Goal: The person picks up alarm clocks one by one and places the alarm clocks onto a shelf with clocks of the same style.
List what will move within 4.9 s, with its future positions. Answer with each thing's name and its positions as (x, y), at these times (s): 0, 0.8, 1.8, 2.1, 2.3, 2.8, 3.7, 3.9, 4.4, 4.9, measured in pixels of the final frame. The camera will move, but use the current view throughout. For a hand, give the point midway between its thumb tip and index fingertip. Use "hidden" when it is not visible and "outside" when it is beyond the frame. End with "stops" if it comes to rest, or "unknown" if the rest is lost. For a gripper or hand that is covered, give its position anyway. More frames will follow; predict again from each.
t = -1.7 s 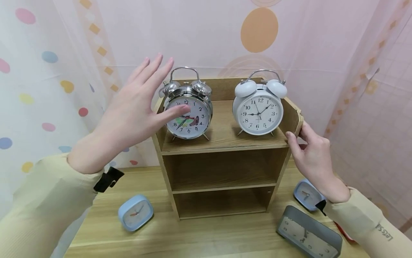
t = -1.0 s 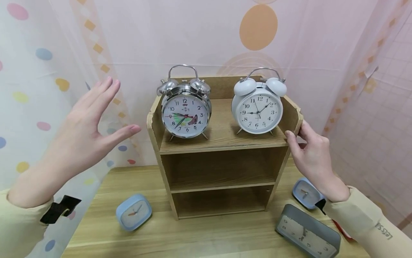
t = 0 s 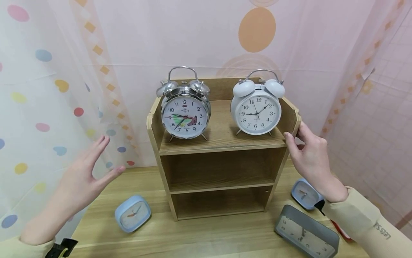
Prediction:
small light blue square alarm clock: (133, 214) (133, 214) (133, 214) (133, 214) (133, 214) (133, 214) (134, 213) (134, 213) (129, 209) (130, 203)
left hand: (108, 151) (116, 176) (125, 199) (125, 201) (125, 203) (125, 204) (125, 203) (125, 203) (120, 200) (122, 196)

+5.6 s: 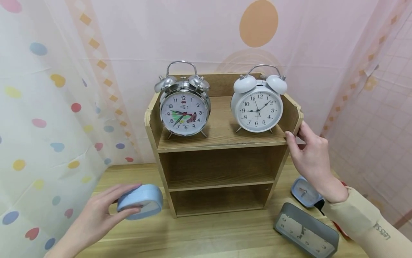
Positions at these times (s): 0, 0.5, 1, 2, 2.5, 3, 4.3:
small light blue square alarm clock: (140, 201) (157, 201) (173, 200) (198, 186) (198, 177) (198, 172) (198, 169)
left hand: (132, 197) (150, 197) (166, 196) (191, 182) (191, 171) (192, 167) (192, 165)

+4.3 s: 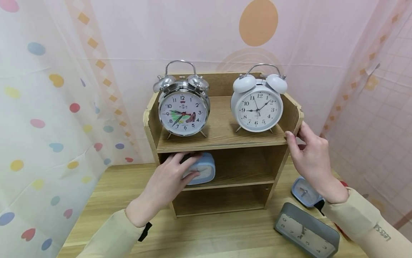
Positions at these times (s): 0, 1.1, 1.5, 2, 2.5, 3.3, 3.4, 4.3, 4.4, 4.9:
left hand: (192, 165) (188, 160) (188, 162) (188, 162) (188, 162) (190, 168) (192, 169) (170, 172) (166, 169) (149, 152)
right hand: (279, 129) (278, 129) (278, 128) (278, 129) (278, 129) (278, 129) (278, 129) (282, 128) (286, 129) (291, 146)

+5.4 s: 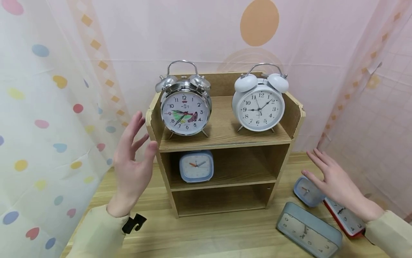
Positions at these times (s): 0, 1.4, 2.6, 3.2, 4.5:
small periwinkle blue square alarm clock: (310, 191) (310, 191) (308, 191) (308, 191) (312, 179)
left hand: (140, 127) (145, 113) stops
right hand: (294, 160) (295, 175) (299, 182) (297, 182) (304, 172)

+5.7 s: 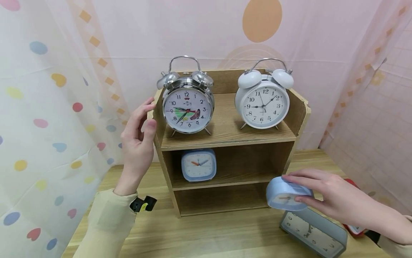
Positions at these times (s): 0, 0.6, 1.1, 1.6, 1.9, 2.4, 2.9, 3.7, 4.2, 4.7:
small periwinkle blue square alarm clock: (289, 194) (271, 182) (263, 170) (262, 167) (260, 166) (259, 164) (258, 162) stops
right hand: (278, 188) (260, 177) (252, 167) (250, 164) (249, 163) (246, 159) (247, 158) stops

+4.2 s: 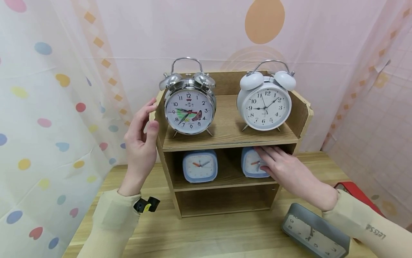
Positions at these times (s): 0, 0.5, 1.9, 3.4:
right hand: (246, 157) (248, 157) (252, 182) (289, 219)

